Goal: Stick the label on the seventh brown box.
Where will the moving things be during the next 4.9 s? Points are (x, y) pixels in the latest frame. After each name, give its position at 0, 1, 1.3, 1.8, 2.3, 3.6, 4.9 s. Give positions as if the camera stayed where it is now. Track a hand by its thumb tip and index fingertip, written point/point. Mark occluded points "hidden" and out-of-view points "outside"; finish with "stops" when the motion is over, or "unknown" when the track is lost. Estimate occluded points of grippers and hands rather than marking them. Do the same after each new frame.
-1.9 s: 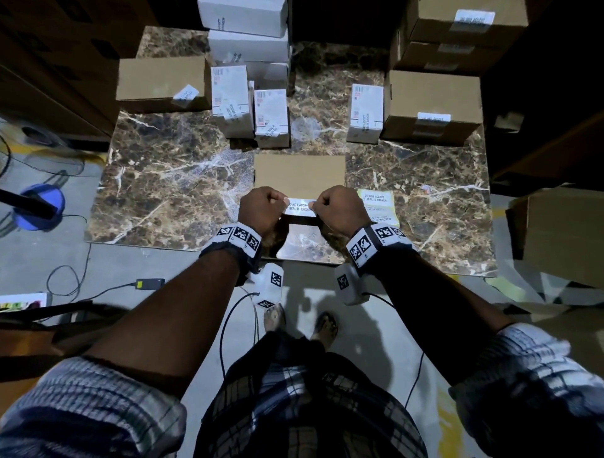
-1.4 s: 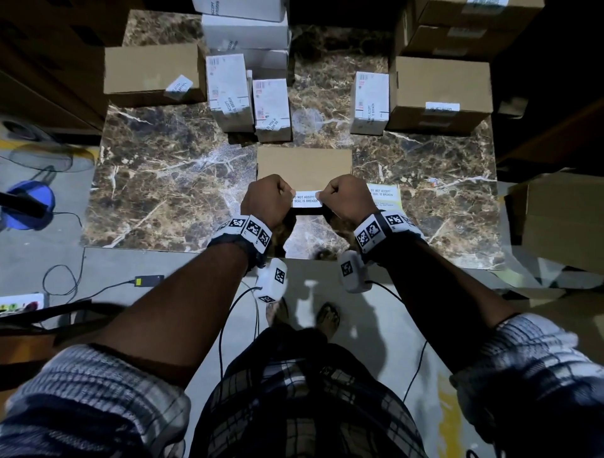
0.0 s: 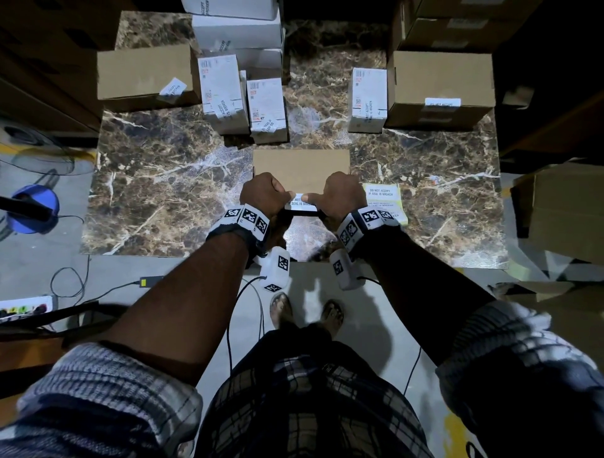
brown cardboard box: (302, 177) (302, 177) (302, 177) (302, 178) (302, 177) (299, 182) (290, 173)
white printed seal label: (302, 202) (304, 202) (304, 202) (301, 201) (302, 201) (305, 171) (292, 163)
left hand: (291, 191)/(282, 195) (289, 193)/(282, 191) (287, 194)/(283, 193) (282, 218)/(277, 195) (282, 207)/(275, 184) (271, 172)/(266, 167) (273, 167)/(273, 162)
right hand: (299, 195)/(332, 202) (313, 196)/(331, 194) (306, 193)/(330, 191) (323, 215)/(324, 185) (320, 205)/(326, 190) (330, 181)/(313, 169) (296, 164)/(304, 162)

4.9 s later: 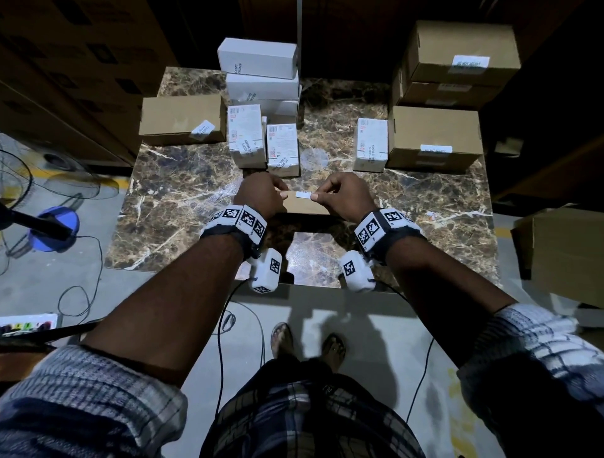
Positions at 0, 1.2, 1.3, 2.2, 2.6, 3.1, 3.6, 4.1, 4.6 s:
brown cardboard box: (300, 203) (305, 197) (306, 198) (315, 197) (316, 193) (312, 194) (312, 194) (311, 199) (308, 200)
white printed seal label: (303, 195) (304, 188) (303, 188) (315, 187) (314, 181) (312, 182) (310, 181) (312, 190) (307, 191)
left hand: (286, 197)/(286, 193) (296, 190)/(294, 170) (297, 190)/(294, 170) (288, 206)/(308, 182) (291, 204)/(307, 191) (303, 201)/(305, 185) (299, 203)/(303, 195) (292, 204)/(302, 192) (294, 213)/(302, 187)
right hand: (306, 195)/(313, 193) (303, 188)/(305, 180) (304, 182)/(304, 184) (338, 196)/(329, 192) (326, 202)/(328, 193) (328, 209)/(320, 194) (328, 205)/(317, 193) (316, 191)/(317, 185) (313, 186)/(318, 192)

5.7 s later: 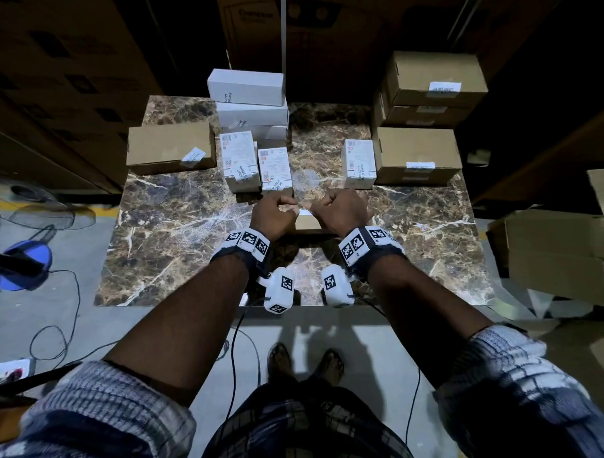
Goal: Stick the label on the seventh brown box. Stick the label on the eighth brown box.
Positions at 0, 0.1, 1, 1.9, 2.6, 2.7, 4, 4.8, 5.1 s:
brown cardboard box: (306, 221) (307, 221) (356, 178) (417, 148) (419, 143) (424, 138) stops
white printed seal label: (305, 212) (305, 211) (367, 176) (433, 159) (434, 153) stops
brown cardboard box: (171, 147) (171, 147) (171, 147) (171, 147) (171, 147) (171, 147) (166, 143) (155, 181) (174, 219)
white printed seal label: (193, 156) (193, 156) (193, 156) (193, 156) (193, 156) (193, 156) (192, 156) (176, 189) (196, 225)
left hand: (295, 208)/(295, 203) (295, 208)/(294, 201) (349, 177)/(329, 169) (414, 161)/(404, 149) (397, 163)/(395, 144) (389, 161)/(385, 142) (147, 174)/(136, 158) (134, 185)/(123, 178) (151, 218)/(138, 212)
right hand: (308, 202)/(322, 214) (307, 204)/(324, 213) (387, 175)/(415, 167) (454, 163)/(475, 153) (459, 166)/(477, 149) (459, 165)/(478, 147) (187, 171)/(197, 152) (194, 200)/(182, 175) (216, 237)/(201, 212)

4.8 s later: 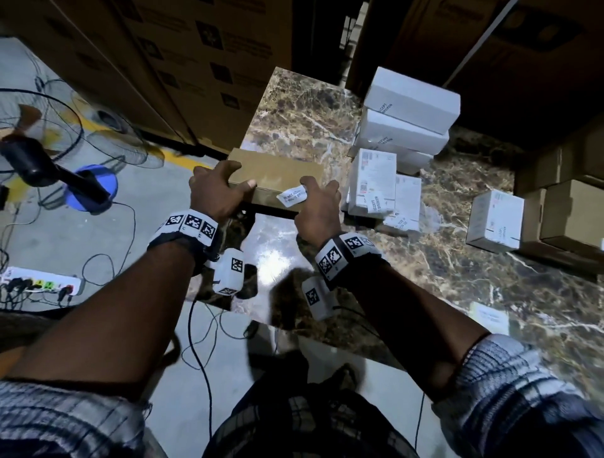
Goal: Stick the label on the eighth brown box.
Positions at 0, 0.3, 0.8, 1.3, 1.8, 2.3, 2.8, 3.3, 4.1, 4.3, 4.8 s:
brown cardboard box: (274, 181) (287, 235) (382, 296) (408, 299) (407, 296) (407, 296) (409, 293) (424, 299) (429, 295) (431, 300) (424, 292)
white printed seal label: (292, 195) (306, 247) (404, 314) (434, 325) (431, 321) (432, 322) (438, 319) (447, 301) (464, 289) (466, 289) (441, 309)
left hand: (252, 180)/(238, 166) (267, 231)/(250, 214) (368, 308)/(346, 282) (388, 322)/(375, 295) (414, 335)/(415, 305) (409, 341)/(416, 319) (402, 329)/(407, 294) (426, 306)/(419, 290) (417, 294)/(418, 283) (420, 301)/(423, 291) (410, 306)/(409, 306)
right hand: (310, 216)/(303, 182) (325, 268)/(316, 235) (424, 333)/(416, 305) (460, 349)/(449, 322) (451, 338)/(449, 320) (446, 339)/(450, 327) (453, 339)/(454, 313) (470, 316)/(468, 301) (489, 304)/(481, 296) (492, 303)/(486, 295) (455, 325)/(453, 323)

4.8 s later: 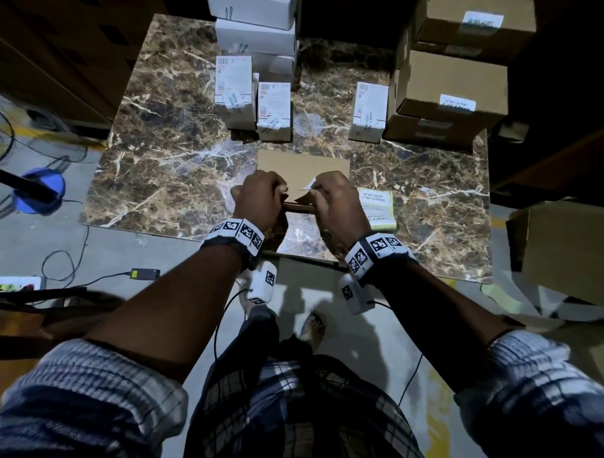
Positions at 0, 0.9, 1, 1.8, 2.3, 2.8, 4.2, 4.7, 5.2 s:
white printed seal label: (310, 185) (298, 219) (298, 217) (302, 204) stops
left hand: (280, 186)/(282, 189) (286, 207)/(285, 209) (286, 206)/(285, 208) (285, 195)/(288, 198) (288, 196)/(286, 195) (286, 195)/(287, 197) (295, 194)/(279, 187) (289, 193)/(280, 187) (291, 191)/(283, 186)
right hand: (317, 191)/(315, 190) (311, 211)/(311, 212) (313, 212)/(312, 214) (319, 199)/(314, 203) (314, 199)/(314, 201) (313, 199)/(315, 201) (310, 198)/(325, 193) (303, 199)/(325, 192) (294, 192)/(325, 192)

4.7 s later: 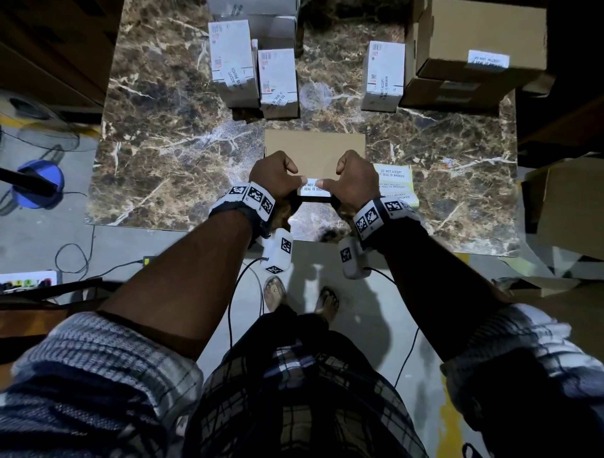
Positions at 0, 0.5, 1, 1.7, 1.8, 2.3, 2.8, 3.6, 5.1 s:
brown cardboard box: (314, 160) (314, 160) (314, 162) (313, 167) (313, 165) (307, 153) (303, 151) (305, 150) (312, 148)
white printed seal label: (314, 188) (312, 189) (314, 187) (315, 161) (314, 155) (311, 138) (307, 139) (304, 140) (309, 137)
left hand: (302, 177)/(292, 171) (303, 174)/(294, 168) (288, 185)/(276, 162) (285, 156)/(272, 162) (283, 149)/(269, 156) (283, 139)/(270, 156) (284, 137)/(270, 152) (289, 131)/(281, 139) (302, 128)/(286, 113)
right hand: (317, 182)/(340, 173) (307, 176)/(341, 172) (335, 188)/(352, 166) (341, 174)/(342, 152) (340, 167)/(340, 147) (329, 114)/(323, 137) (310, 130)/(314, 133) (316, 139)/(318, 130) (314, 138)/(320, 129)

